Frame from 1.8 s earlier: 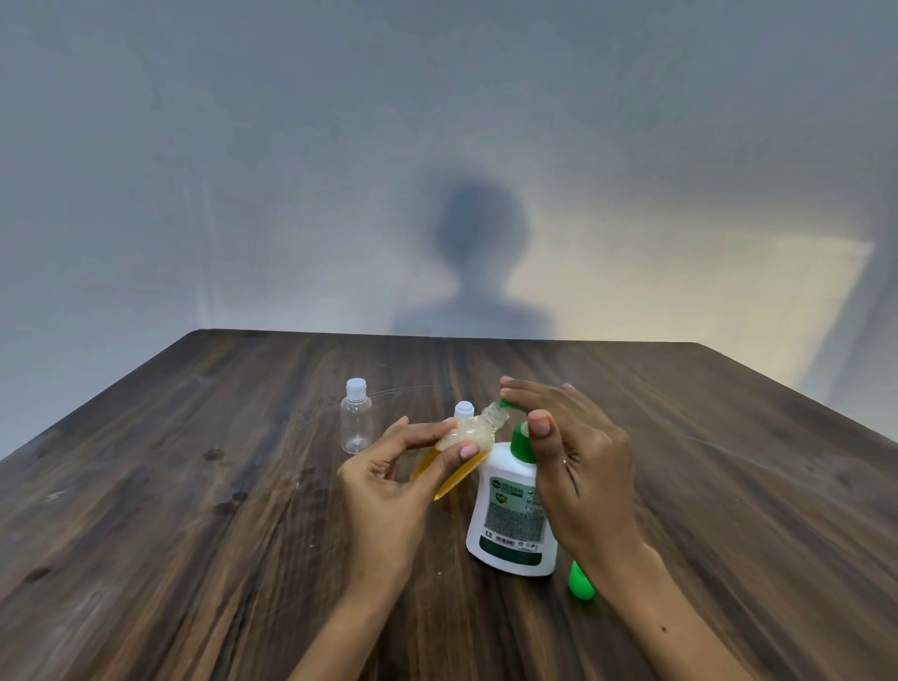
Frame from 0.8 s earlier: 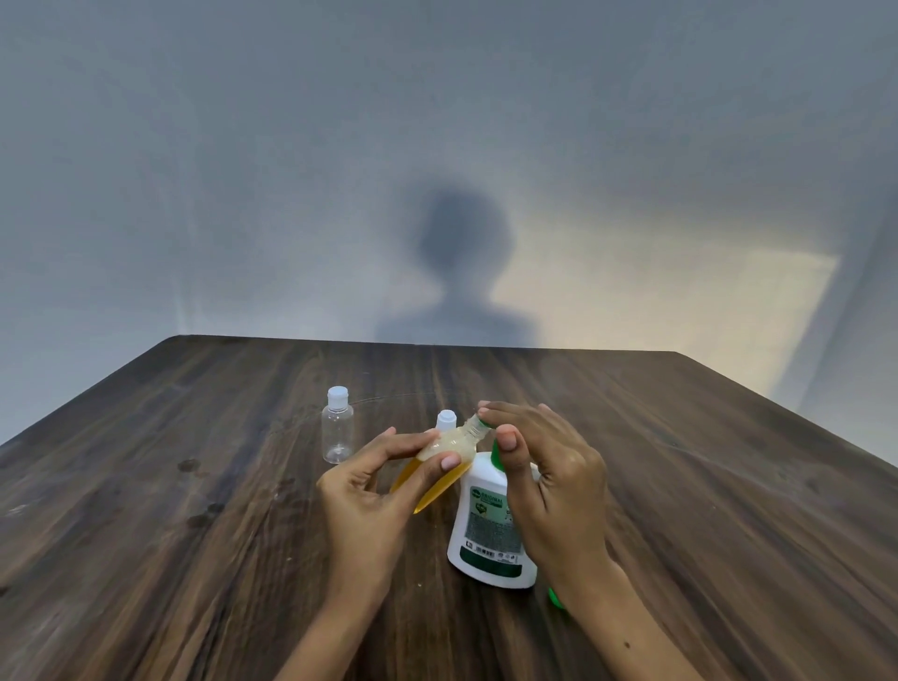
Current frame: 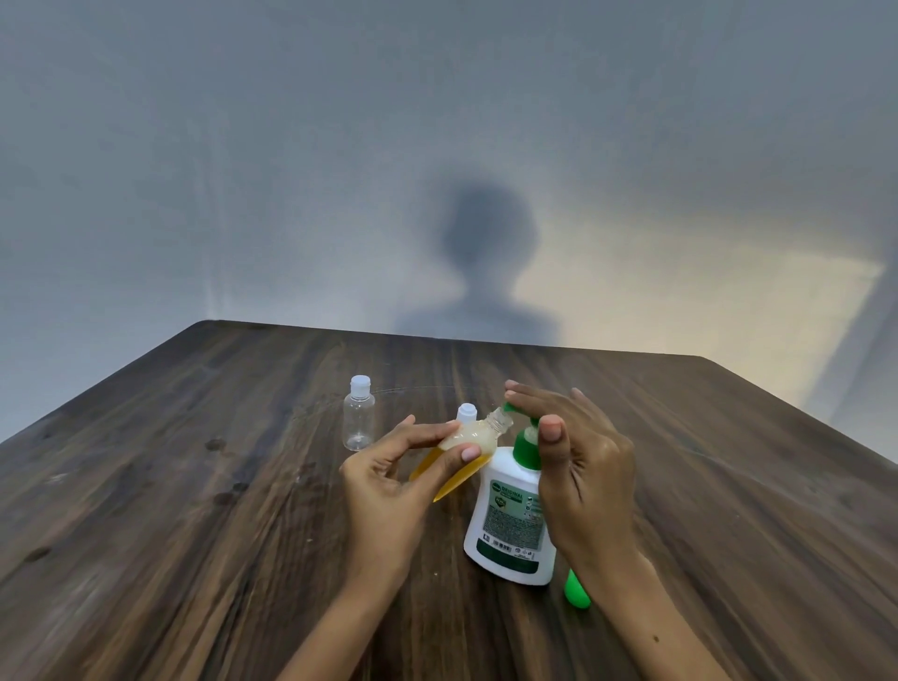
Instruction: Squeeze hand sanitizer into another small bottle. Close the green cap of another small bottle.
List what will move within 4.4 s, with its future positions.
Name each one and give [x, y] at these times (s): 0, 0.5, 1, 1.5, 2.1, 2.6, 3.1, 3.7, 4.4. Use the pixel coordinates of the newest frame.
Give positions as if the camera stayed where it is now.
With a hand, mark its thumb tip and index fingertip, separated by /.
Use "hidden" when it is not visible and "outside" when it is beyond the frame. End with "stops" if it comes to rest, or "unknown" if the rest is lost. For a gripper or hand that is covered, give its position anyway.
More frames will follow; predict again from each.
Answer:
small oval bottle of amber liquid: [457, 456] [456, 457] [457, 458] [458, 462] [456, 587] [467, 640] [464, 629] [462, 630] [464, 636]
green cap: [577, 591] [577, 591] [577, 591] [577, 591] [577, 591] [577, 591] [581, 598] [504, 546] [477, 567]
left hand: [474, 452]/[459, 422] [473, 449]/[461, 421] [472, 452]/[460, 425] [464, 450]/[441, 402] [446, 569]/[431, 512] [475, 635]/[461, 580] [480, 642]/[461, 573] [479, 642]/[461, 579] [482, 641]/[467, 584]
right hand: [552, 406]/[504, 394] [541, 415]/[505, 401] [543, 415]/[507, 401] [541, 409]/[512, 371] [623, 605]/[602, 550] [585, 619]/[582, 555] [577, 614]/[568, 568] [514, 566]/[508, 520] [475, 578]/[462, 532]

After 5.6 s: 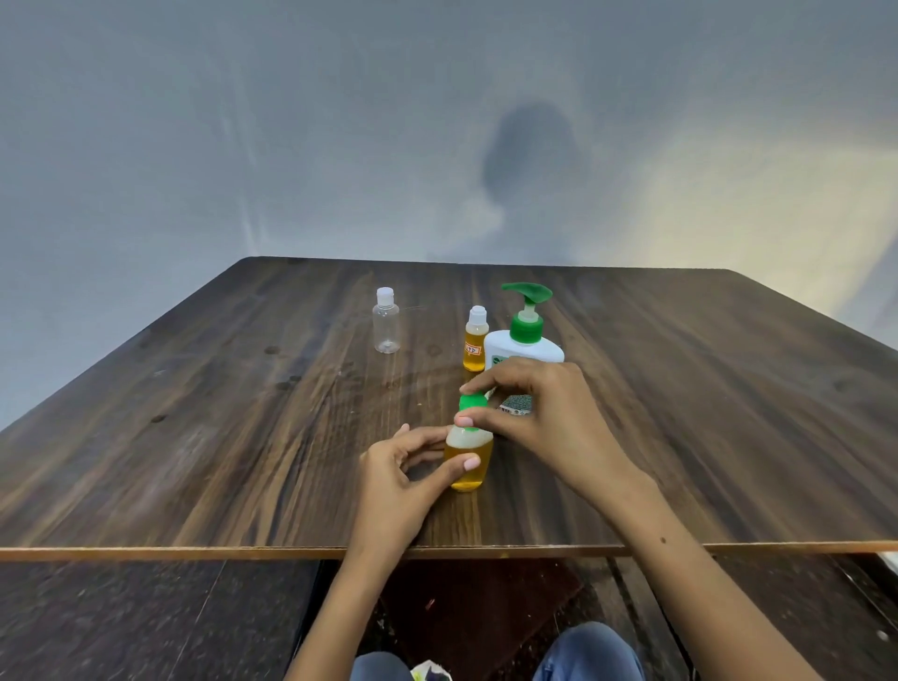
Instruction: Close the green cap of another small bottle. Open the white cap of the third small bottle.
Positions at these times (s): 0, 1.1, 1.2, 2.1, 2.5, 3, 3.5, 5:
small oval bottle of amber liquid: [467, 455] [472, 461] [473, 463] [472, 459] [472, 458] [472, 460] [431, 362] [432, 343]
green cap: [473, 407] [476, 417] [478, 419] [477, 408] [476, 413] [477, 410] [431, 325] [433, 307]
left hand: [482, 456]/[475, 421] [501, 459]/[486, 411] [504, 446]/[491, 410] [501, 446]/[484, 415] [495, 445]/[484, 419] [500, 445]/[484, 418] [442, 352]/[426, 328] [396, 334]/[378, 313]
right hand: [455, 415]/[460, 395] [467, 420]/[458, 392] [471, 421]/[456, 392] [461, 419]/[457, 390] [473, 424]/[457, 393] [471, 427]/[466, 384] [509, 413]/[500, 395] [426, 422]/[420, 410]

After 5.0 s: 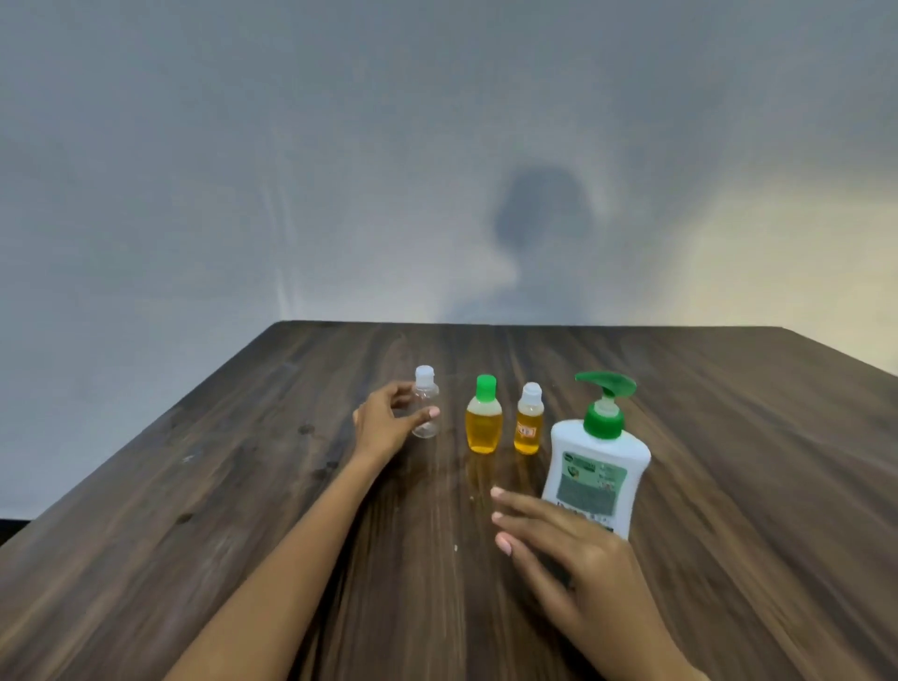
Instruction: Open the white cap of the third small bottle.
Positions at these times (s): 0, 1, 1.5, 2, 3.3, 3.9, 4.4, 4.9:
small round clear bottle: [424, 409] [534, 593] [541, 602] [539, 594] [544, 597] [546, 594] [560, 601] [566, 596]
white cap: [424, 375] [533, 528] [534, 538] [534, 527] [528, 517] [525, 514] [685, 552] [680, 577]
left hand: [439, 409]/[419, 386] [544, 588]/[524, 529] [552, 587]/[537, 531] [553, 590]/[528, 528] [545, 575]/[527, 517] [544, 581]/[521, 514] [549, 588]/[526, 526] [547, 584]/[520, 520]
right hand: [496, 538]/[485, 519] [498, 520]/[509, 494] [524, 532]/[501, 509] [522, 530]/[513, 495] [499, 537]/[509, 488] [507, 527]/[506, 506] [666, 561]/[699, 555] [661, 595]/[696, 562]

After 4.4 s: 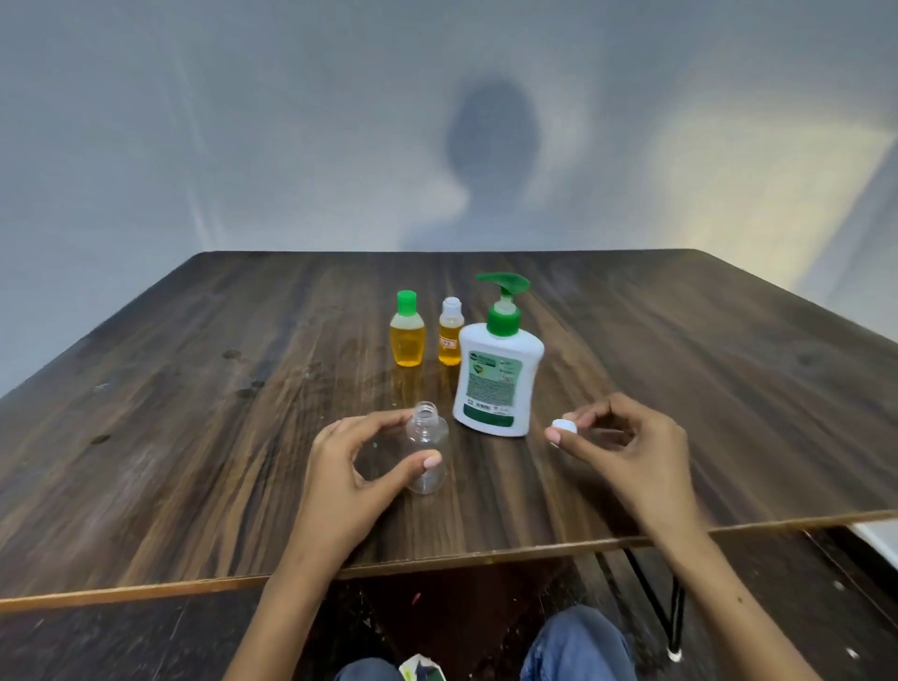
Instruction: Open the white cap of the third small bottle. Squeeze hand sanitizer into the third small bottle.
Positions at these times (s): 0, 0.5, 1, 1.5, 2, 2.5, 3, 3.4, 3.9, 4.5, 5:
small round clear bottle: [425, 451] [424, 448] [413, 338] [425, 315] [434, 317] [431, 316] [432, 320] [429, 320] [431, 326] [435, 325] [437, 324]
white cap: [564, 427] [563, 450] stops
white sanitizer bottle with green pump: [497, 375] [497, 375] [497, 375] [491, 370] [487, 369] [479, 372] stops
left hand: [439, 458]/[425, 413] [439, 456]/[422, 410] [438, 343]/[420, 313] [446, 323]/[423, 296] [459, 326]/[439, 293] [466, 325]/[446, 288] [471, 333]/[446, 290] [465, 328]/[442, 286] [465, 334]/[437, 300] stops
right hand: [546, 434]/[572, 426] [545, 463]/[574, 434] [549, 318]/[555, 304] [496, 293]/[489, 270] [484, 282]/[469, 261] [473, 289]/[473, 270] [483, 284]/[477, 270] stops

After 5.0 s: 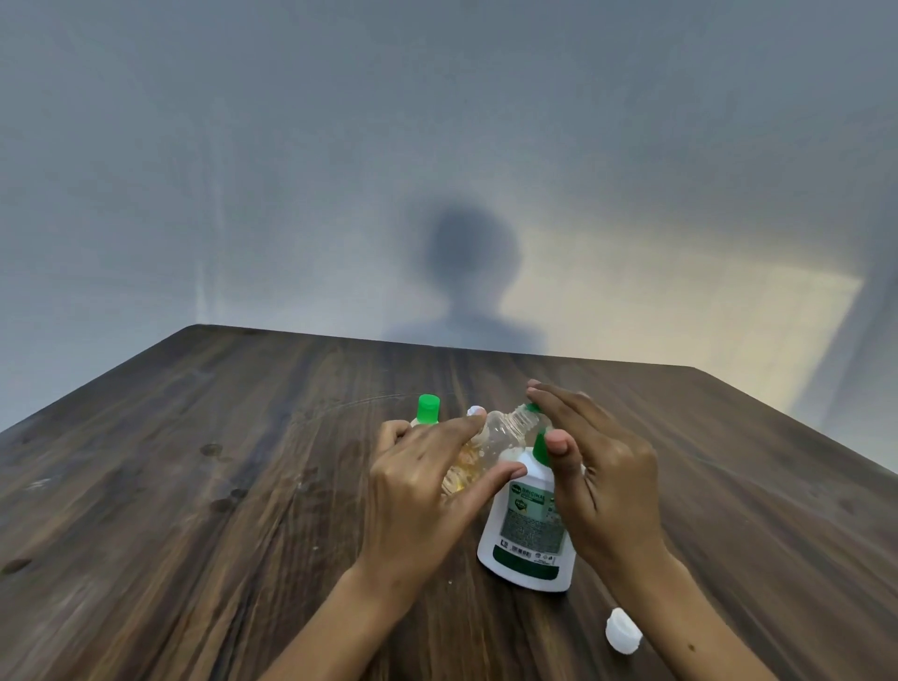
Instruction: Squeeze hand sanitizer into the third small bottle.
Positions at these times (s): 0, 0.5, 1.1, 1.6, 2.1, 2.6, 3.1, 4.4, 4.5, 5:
right hand: [557, 416]/[532, 390] [568, 408]/[532, 387] [545, 412]/[530, 388] [542, 413]/[527, 393] [554, 404]/[530, 384] [537, 417]/[525, 395] [553, 409]/[531, 384] [534, 420]/[528, 391] [544, 416]/[534, 384] [538, 412]/[527, 390]

